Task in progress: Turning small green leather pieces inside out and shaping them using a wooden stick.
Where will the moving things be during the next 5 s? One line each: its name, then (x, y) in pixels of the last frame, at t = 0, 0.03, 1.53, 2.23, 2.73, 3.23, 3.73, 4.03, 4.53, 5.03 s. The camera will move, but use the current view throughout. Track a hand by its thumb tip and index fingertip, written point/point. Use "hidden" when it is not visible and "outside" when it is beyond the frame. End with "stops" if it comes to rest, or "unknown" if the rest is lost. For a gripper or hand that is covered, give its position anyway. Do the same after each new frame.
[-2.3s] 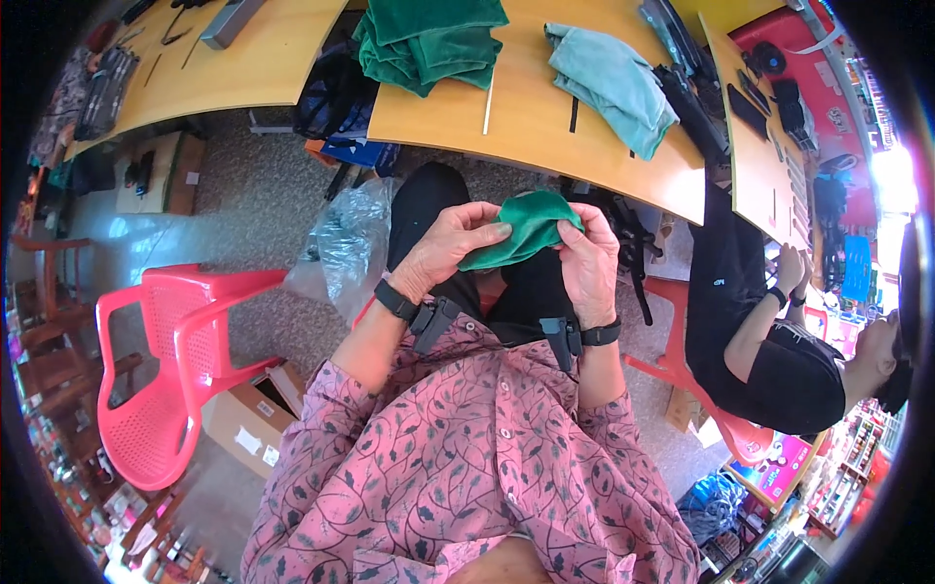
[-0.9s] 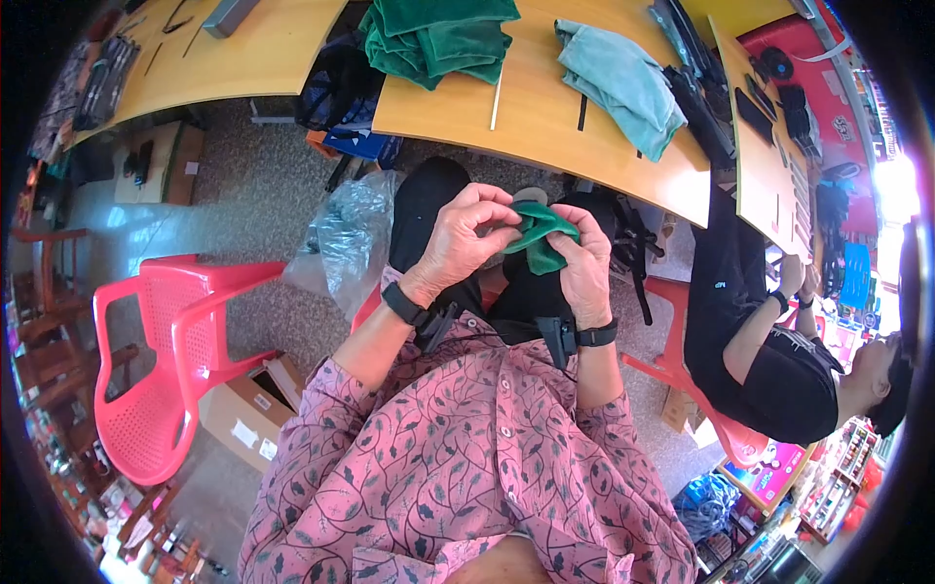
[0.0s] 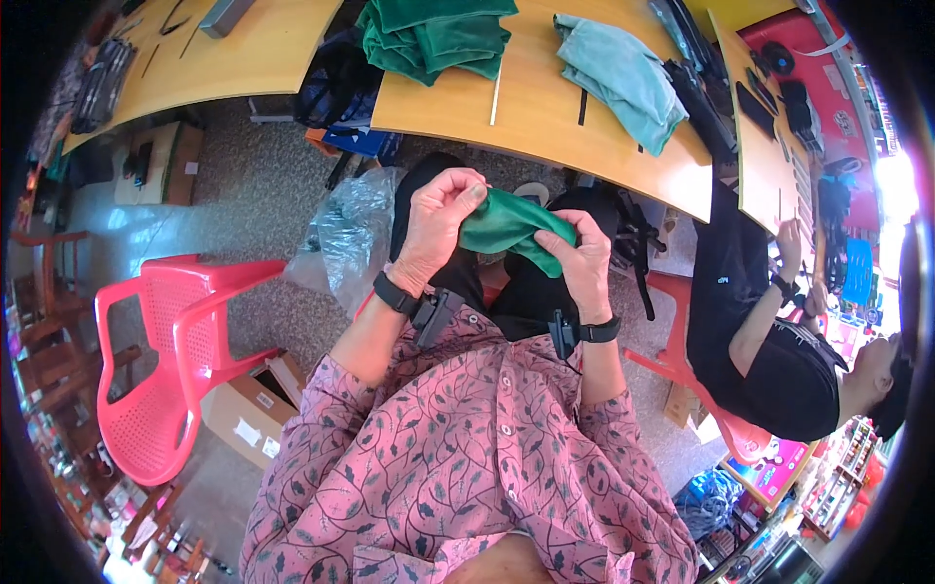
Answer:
small green fabric pouch: (514, 228) (512, 228) (480, 205) (482, 210) (489, 210) (486, 209) (501, 221) (508, 225) (509, 221) (526, 215)
thin wooden stick: (495, 92) (495, 92) (495, 92) (519, 120) (478, 210) (508, 213) (531, 180) (532, 179) (535, 183) (553, 181)
left hand: (483, 190)/(484, 191) (479, 187)/(482, 189) (467, 173)/(463, 175) (471, 181)/(469, 181) (483, 184)/(480, 182) (483, 181)/(477, 164) (502, 204)/(500, 201) (504, 209)/(511, 207) (519, 229)/(508, 211) (525, 228)/(512, 212)
right hand: (539, 235)/(550, 217) (538, 238)/(549, 218) (507, 148)/(508, 130) (551, 173)/(546, 169) (522, 252)/(519, 233) (527, 253)/(521, 235) (530, 221)/(526, 221) (528, 213)/(525, 221) (534, 216)/(521, 226) (539, 213)/(530, 219)

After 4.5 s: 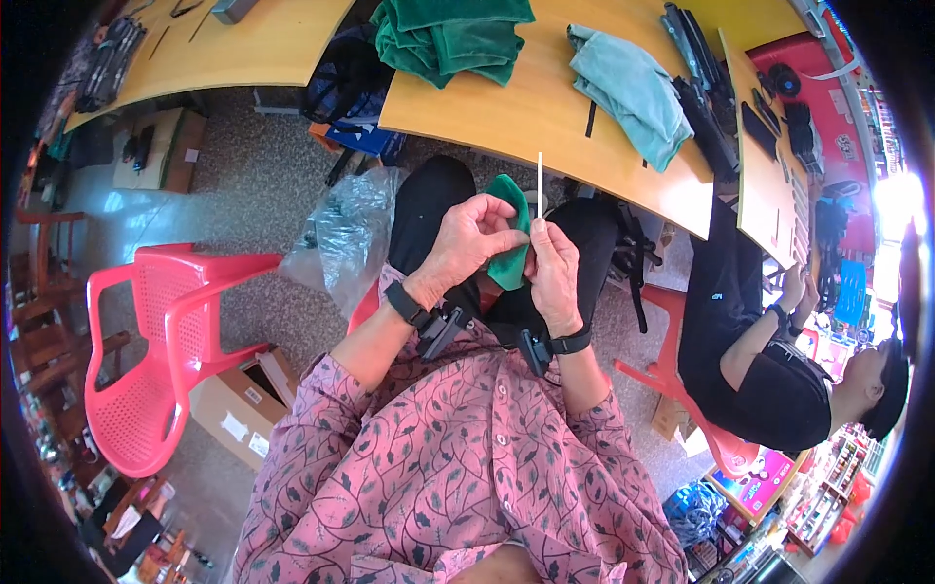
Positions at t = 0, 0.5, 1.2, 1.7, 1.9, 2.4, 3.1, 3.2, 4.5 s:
small green fabric pouch: (511, 229) (530, 224) (520, 225) (503, 216) (503, 207) (499, 203) (526, 221) (525, 222) (512, 242)
thin wooden stick: (541, 193) (558, 192) (563, 199) (525, 246) (530, 245) (529, 244) (545, 252) (545, 252) (536, 261)
left hand: (522, 237)/(511, 219) (528, 237)/(515, 220) (513, 223)/(510, 230) (499, 212)/(498, 219) (502, 211)/(499, 221) (501, 214)/(494, 217) (517, 232)/(517, 222) (510, 221)/(509, 205) (509, 209)/(513, 197)
right hand: (537, 226)/(524, 234) (542, 222)/(533, 228) (535, 231)/(536, 225) (545, 277)/(539, 257) (552, 279)/(547, 258) (550, 278)/(546, 260) (552, 257)/(545, 236) (552, 259)/(544, 238) (538, 263)/(535, 261)

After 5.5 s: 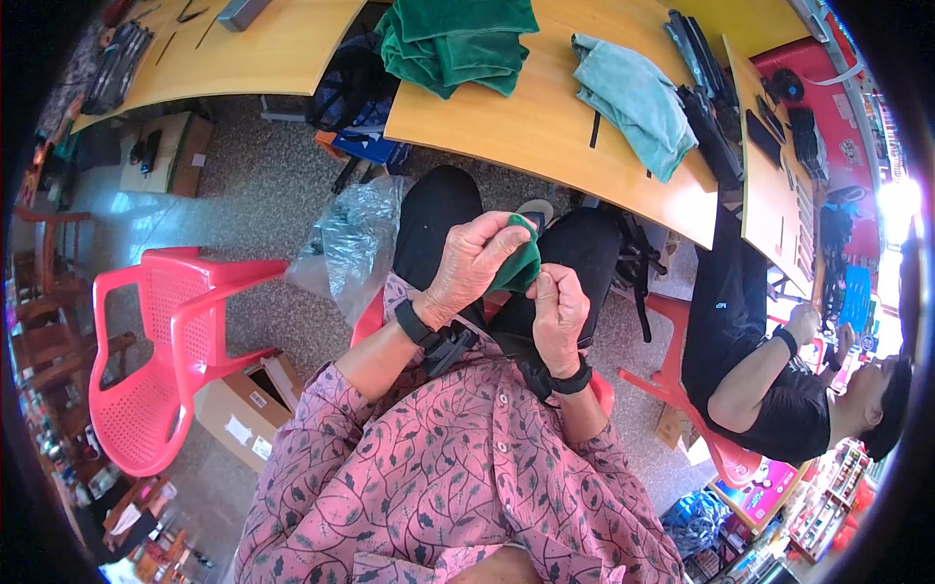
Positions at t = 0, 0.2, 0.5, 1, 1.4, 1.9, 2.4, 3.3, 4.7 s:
left hand: (521, 231)/(527, 228) (520, 231)/(526, 229) (514, 222)/(523, 211) (516, 224)/(521, 225) (519, 225)/(523, 215) (515, 228)/(512, 225) (512, 223)/(514, 214) (511, 222)/(517, 220) (513, 231)/(508, 217)

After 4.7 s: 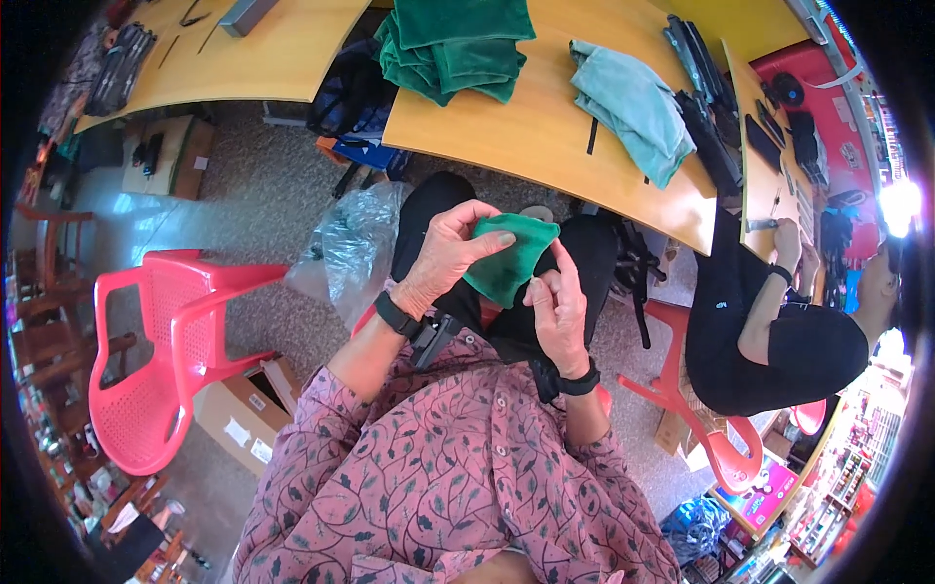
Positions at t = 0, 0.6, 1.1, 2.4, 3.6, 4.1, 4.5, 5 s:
small green fabric pouch: (510, 255) (515, 256) (519, 244) (542, 263) (530, 267) stops
left hand: (508, 238)/(504, 224) (526, 261)/(514, 195) (504, 223)/(502, 227) (514, 236)/(524, 243) (511, 234)/(521, 245) (504, 226)/(518, 226) stops
right hand: (538, 280)/(555, 240) (529, 283)/(523, 266) (543, 274)/(541, 250) (563, 279)/(563, 274) (544, 280)/(541, 275) (542, 277)/(538, 269) (541, 277)/(540, 259) (543, 277)/(540, 271)

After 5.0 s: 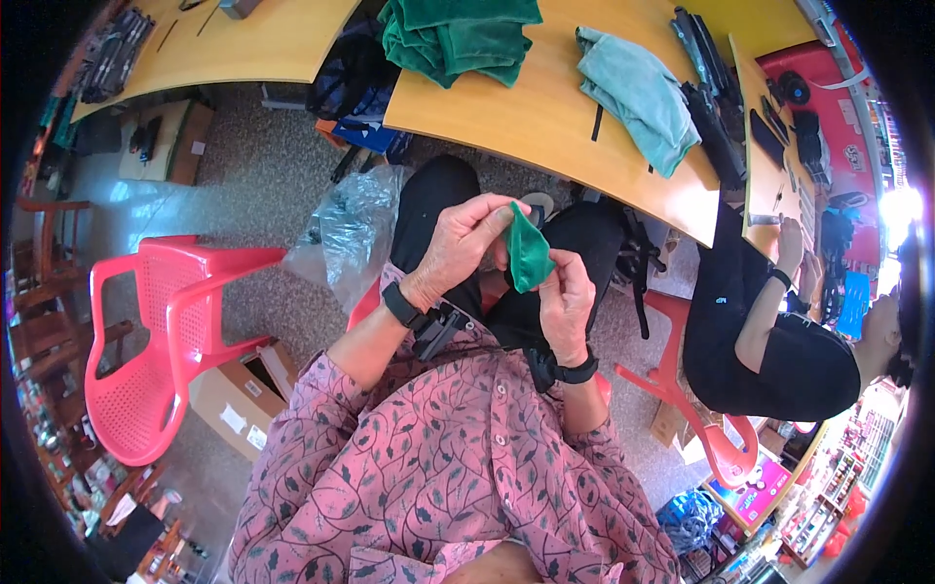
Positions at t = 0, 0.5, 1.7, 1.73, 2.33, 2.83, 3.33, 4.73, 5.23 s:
small green fabric pouch: (527, 250) (525, 245) (504, 242) (501, 246) (510, 250) (516, 251) (525, 258) (505, 248) (488, 282)
thin wooden stick: hidden hidden hidden hidden hidden hidden hidden (532, 270) (516, 299)
left hand: (509, 210)/(522, 213) (507, 207)/(521, 209) (485, 185)/(497, 197) (484, 185)/(495, 196) (509, 211)/(504, 204) (530, 246)/(519, 216) (522, 216)/(536, 225) (513, 217)/(510, 208) (513, 217)/(511, 217)
right hand: (546, 263)/(542, 256) (542, 257)/(539, 246) (532, 272)/(531, 267) (534, 273)/(532, 269) (541, 270)/(535, 272) (535, 267)/(533, 273) (547, 270)/(544, 276) (546, 273)/(544, 278) (524, 300)/(517, 295)

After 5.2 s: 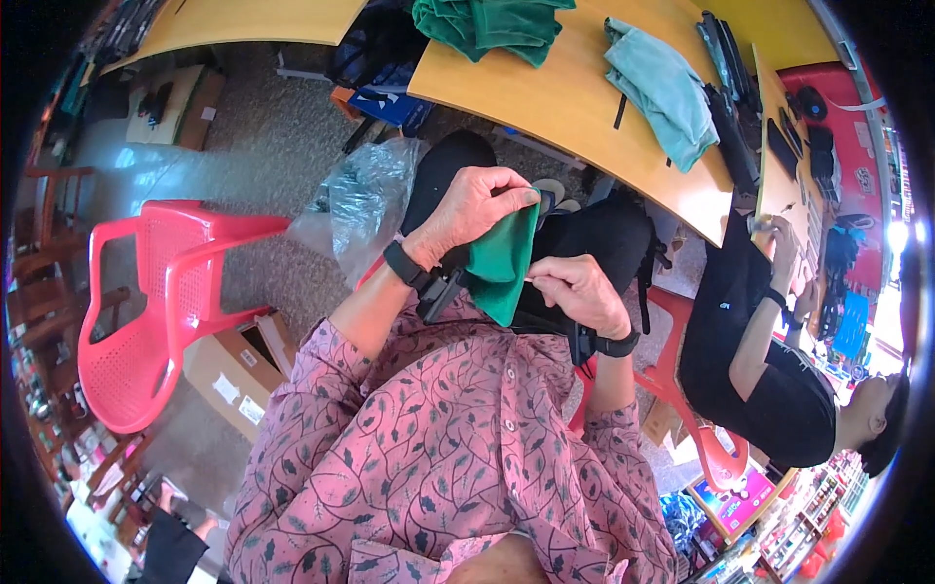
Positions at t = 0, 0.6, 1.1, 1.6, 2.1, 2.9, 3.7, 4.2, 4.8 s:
small green fabric pouch: (501, 260) (559, 234) (533, 231) (545, 227) (550, 229) (555, 230) (551, 225) (559, 233) (553, 228)
left hand: (531, 196)/(528, 197) (534, 216)/(554, 179) (538, 208)/(546, 191) (546, 219)/(548, 207) (548, 209)/(555, 201) (538, 203)/(543, 199) (531, 192)/(540, 195) (540, 207)/(542, 211) (539, 210)/(529, 214)
right hand: (536, 281)/(529, 275) (572, 247)/(564, 254) (540, 249)/(531, 258) (551, 248)/(544, 247) (565, 246)/(561, 253) (566, 250)/(562, 257) (566, 254)/(563, 265) (570, 255)/(564, 260) (574, 258)/(570, 264)

